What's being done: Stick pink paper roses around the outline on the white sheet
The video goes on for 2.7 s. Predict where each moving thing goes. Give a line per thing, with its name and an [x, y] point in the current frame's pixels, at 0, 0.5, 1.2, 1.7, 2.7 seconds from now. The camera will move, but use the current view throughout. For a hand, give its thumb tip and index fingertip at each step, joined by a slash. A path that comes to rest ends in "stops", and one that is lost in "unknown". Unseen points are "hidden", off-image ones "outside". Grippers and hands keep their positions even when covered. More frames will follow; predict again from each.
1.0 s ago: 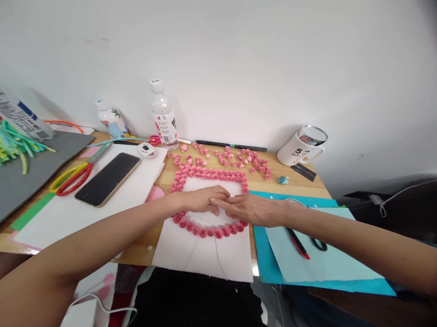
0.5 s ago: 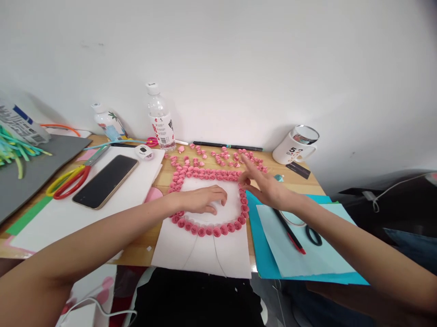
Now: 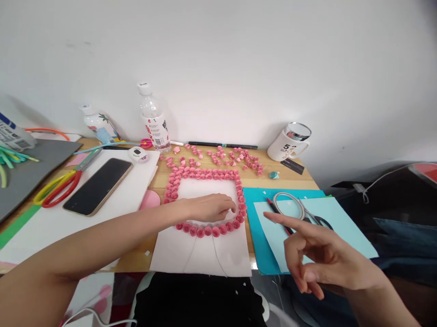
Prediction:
left hand: [226, 213]/[235, 218] [227, 209]/[236, 210] [204, 222]/[198, 227] [201, 219]/[197, 224] [203, 220]/[197, 221]
right hand: [303, 275]/[267, 213] [247, 264]/[241, 216] [226, 261]/[236, 224] [228, 256]/[236, 223] [229, 257]/[237, 225]

